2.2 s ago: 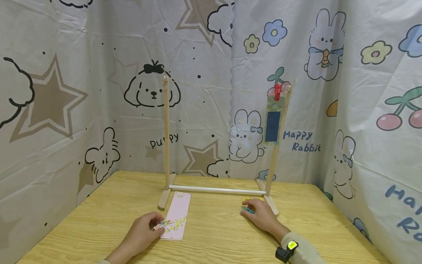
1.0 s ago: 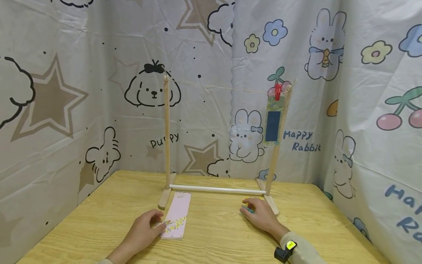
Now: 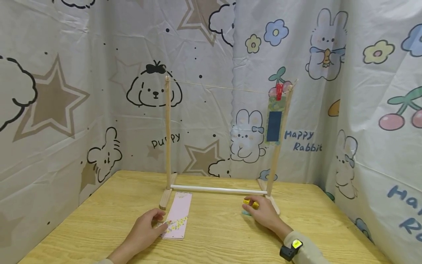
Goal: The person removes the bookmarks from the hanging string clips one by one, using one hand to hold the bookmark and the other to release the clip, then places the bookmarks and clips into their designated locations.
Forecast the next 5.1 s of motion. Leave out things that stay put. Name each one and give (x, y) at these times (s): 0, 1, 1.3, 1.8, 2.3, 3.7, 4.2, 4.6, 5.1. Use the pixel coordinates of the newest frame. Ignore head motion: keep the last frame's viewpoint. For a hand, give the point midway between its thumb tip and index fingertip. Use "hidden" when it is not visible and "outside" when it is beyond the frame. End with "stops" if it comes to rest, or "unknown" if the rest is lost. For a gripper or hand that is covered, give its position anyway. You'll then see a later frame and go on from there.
left hand: (169, 217) (172, 210) (173, 204) (177, 193) (185, 181) (206, 161) (214, 156) (220, 151) (224, 148)
right hand: (242, 199) (247, 192) (253, 187) (256, 180) (267, 167) (277, 139) (283, 129) (280, 122) (279, 111)

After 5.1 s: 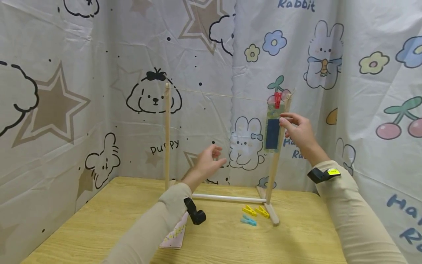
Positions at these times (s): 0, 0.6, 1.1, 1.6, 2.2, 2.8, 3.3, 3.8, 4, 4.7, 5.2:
left hand: (224, 154) (237, 151) (245, 151) (251, 151) (264, 151) (263, 149) (263, 149) (261, 148) (261, 148) (259, 146) (259, 145)
right hand: (278, 118) (280, 105) (282, 99) (280, 97) (281, 93) (281, 93) (277, 94) stops

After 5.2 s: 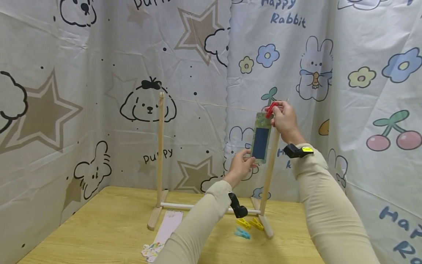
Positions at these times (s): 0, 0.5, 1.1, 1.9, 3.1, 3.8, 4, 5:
green bookmark with navy panel: (261, 139) (260, 138) (260, 138) (252, 141) (239, 151) (233, 155) (232, 158) (223, 166)
red clothespin: (271, 109) (273, 106) (275, 103) (270, 107) (262, 119) (257, 128) (257, 130) (252, 143)
left hand: (253, 154) (253, 154) (252, 154) (244, 157) (232, 167) (226, 173) (226, 175) (217, 183)
right hand: (272, 106) (275, 103) (276, 100) (270, 104) (262, 116) (257, 125) (257, 126) (253, 138)

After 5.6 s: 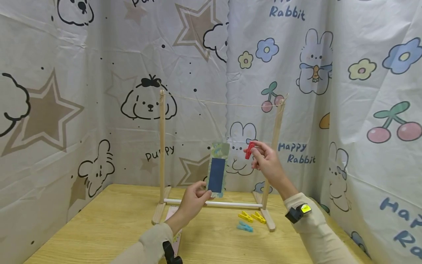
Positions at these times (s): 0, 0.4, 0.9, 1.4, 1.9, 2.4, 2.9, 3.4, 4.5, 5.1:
green bookmark with navy panel: (217, 170) (212, 173) (205, 179) (202, 184) (198, 188) (195, 190) (194, 191) (191, 197) (175, 206) (171, 212)
red clothespin: (249, 150) (249, 159) (248, 167) (249, 173) (249, 178) (248, 181) (248, 185) (249, 190) (255, 208) (256, 213)
left hand: (210, 186) (206, 189) (199, 196) (197, 202) (193, 204) (190, 207) (189, 208) (185, 214) (170, 224) (166, 231)
right hand: (249, 144) (248, 153) (246, 162) (247, 167) (247, 171) (246, 174) (245, 178) (247, 183) (252, 201) (251, 206)

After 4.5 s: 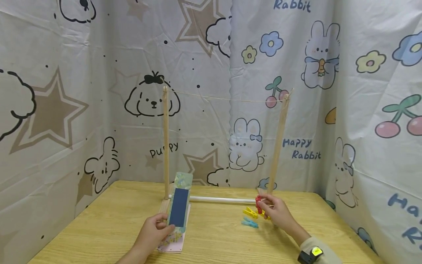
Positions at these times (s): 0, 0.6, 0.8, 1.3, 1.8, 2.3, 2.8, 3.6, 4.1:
green bookmark with navy panel: (179, 202) (176, 209) (175, 210) (176, 214) (174, 220) (175, 221) (175, 223) stops
red clothespin: (259, 205) (260, 209) (261, 210) (262, 213) (262, 216) (262, 218) stops
left hand: (174, 220) (171, 227) (170, 225) (168, 227) (168, 231) (169, 231) (169, 232) stops
right hand: (256, 197) (255, 203) (256, 204) (257, 206) (256, 210) (256, 211) (256, 212) (256, 214) (256, 216)

